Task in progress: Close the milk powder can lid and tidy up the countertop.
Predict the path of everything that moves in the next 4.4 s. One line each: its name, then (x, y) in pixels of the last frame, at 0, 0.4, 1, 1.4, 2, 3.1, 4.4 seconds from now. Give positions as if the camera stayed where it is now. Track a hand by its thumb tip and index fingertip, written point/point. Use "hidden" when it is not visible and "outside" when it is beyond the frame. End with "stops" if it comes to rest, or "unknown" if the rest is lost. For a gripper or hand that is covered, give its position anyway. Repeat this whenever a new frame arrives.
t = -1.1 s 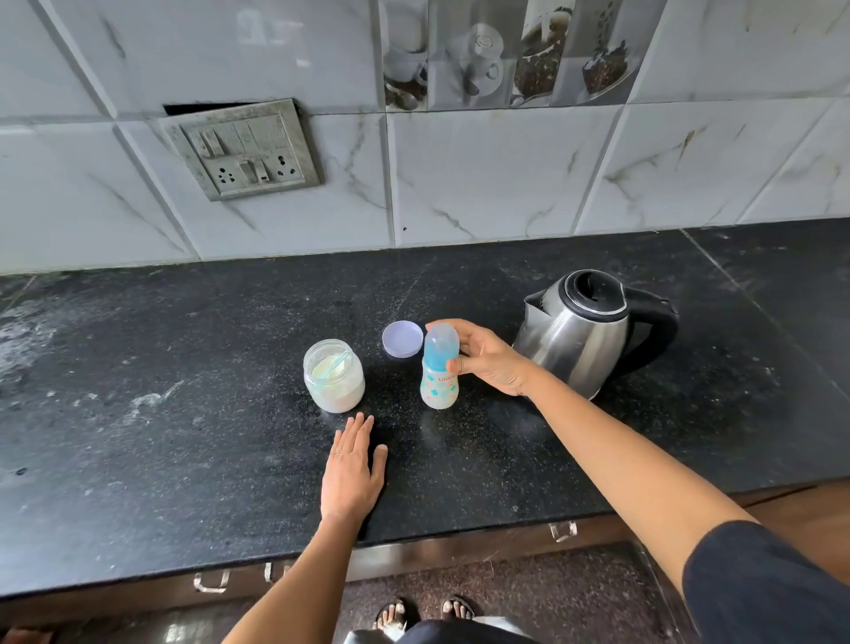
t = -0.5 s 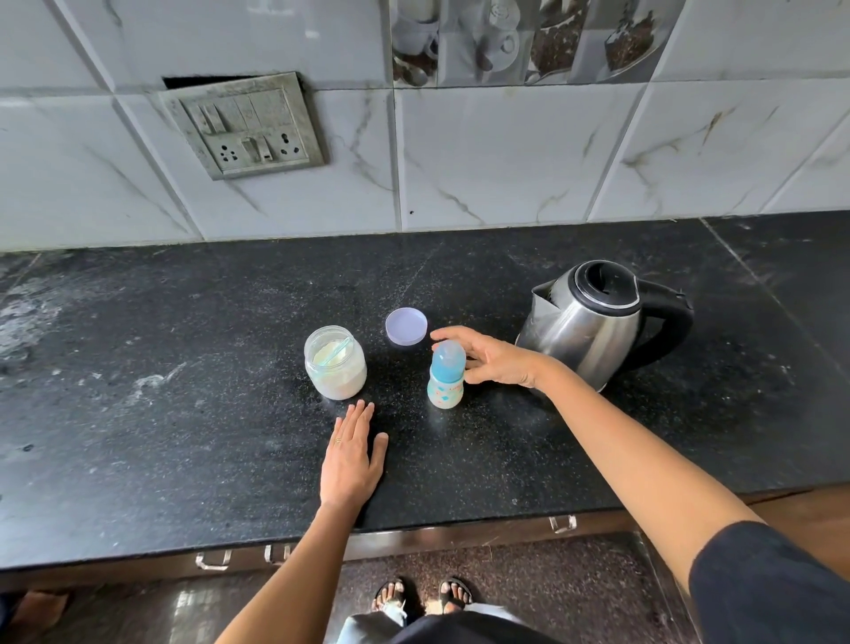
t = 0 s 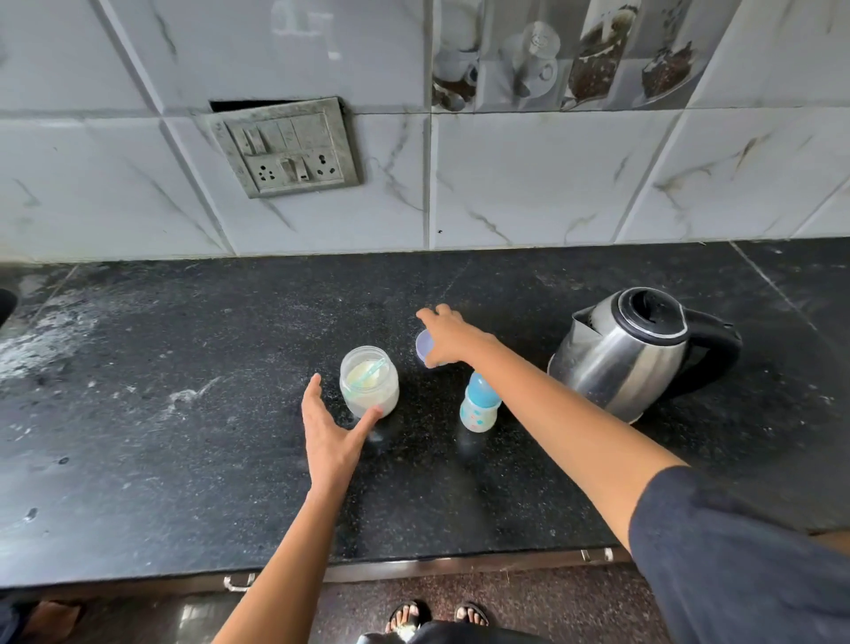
round lavender lid: (428, 347) (429, 340) (384, 296) (363, 365) stops
left hand: (377, 406)/(315, 376) (376, 401)/(325, 354) (381, 400)/(341, 348) (376, 407)/(351, 357) (375, 410)/(350, 359) (372, 413)/(349, 364) (470, 443)/(425, 386)
right hand: (430, 362)/(421, 312) (428, 363)/(412, 326) (368, 299)/(388, 264) (358, 396)/(371, 347) (340, 398)/(387, 355) (376, 396)/(336, 352) (466, 416)/(485, 364)

